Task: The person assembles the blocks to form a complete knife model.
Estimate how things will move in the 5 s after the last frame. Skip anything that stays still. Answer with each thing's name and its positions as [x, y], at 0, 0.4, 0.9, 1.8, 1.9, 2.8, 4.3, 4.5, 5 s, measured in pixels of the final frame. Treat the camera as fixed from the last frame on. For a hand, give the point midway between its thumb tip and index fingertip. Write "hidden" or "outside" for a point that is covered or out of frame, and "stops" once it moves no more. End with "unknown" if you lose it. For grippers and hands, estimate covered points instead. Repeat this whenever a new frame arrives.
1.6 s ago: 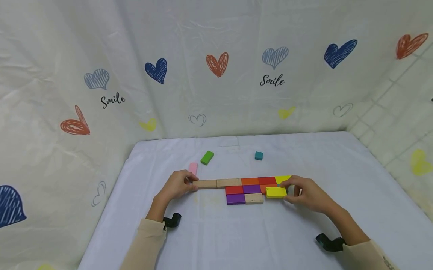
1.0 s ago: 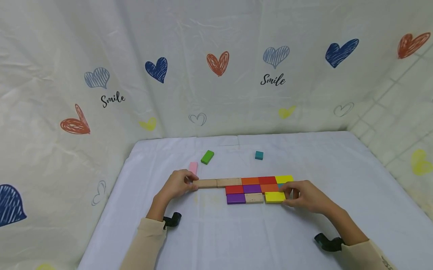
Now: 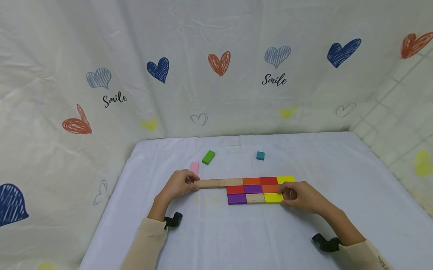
left hand: [204, 185] [204, 185] [204, 185] [205, 185] [204, 185] [195, 172] [192, 171] [191, 170] [194, 168]
right hand: [285, 199] [285, 199] [288, 183] [285, 181] [285, 181] [292, 178] stops

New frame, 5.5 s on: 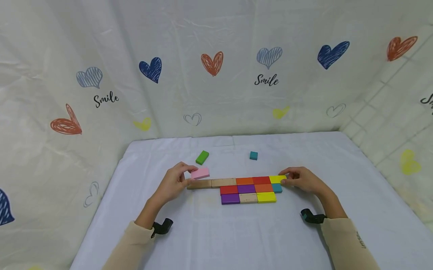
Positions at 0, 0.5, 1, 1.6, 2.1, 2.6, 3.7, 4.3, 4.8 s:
pink rectangular block: [200, 173] [217, 189] [228, 203] [230, 209] stops
left hand: [201, 176] [219, 191] [229, 206] [231, 211] [231, 212] [233, 212] [208, 161] stops

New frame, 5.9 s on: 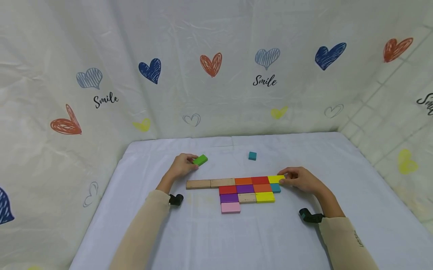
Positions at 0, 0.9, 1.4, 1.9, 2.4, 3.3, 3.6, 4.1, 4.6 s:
green rectangular block: [200, 160] [214, 164] [232, 181] [245, 198] [249, 204] stops
left hand: [204, 162] [217, 167] [235, 183] [248, 200] [251, 206] stops

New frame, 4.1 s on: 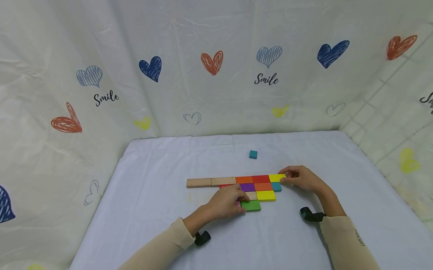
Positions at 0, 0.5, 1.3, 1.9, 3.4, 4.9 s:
small teal square block: [253, 154] [253, 154] [253, 154] [253, 154] [253, 154] [265, 179]
left hand: [254, 208] [252, 207] [217, 181] [203, 183] stops
right hand: [286, 178] [286, 178] [286, 178] [286, 178] [262, 154] [269, 180]

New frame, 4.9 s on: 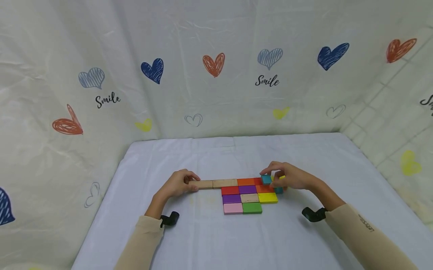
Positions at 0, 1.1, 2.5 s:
small teal square block: [267, 180] [270, 207] [268, 205]
right hand: [271, 181] [275, 208] [274, 208]

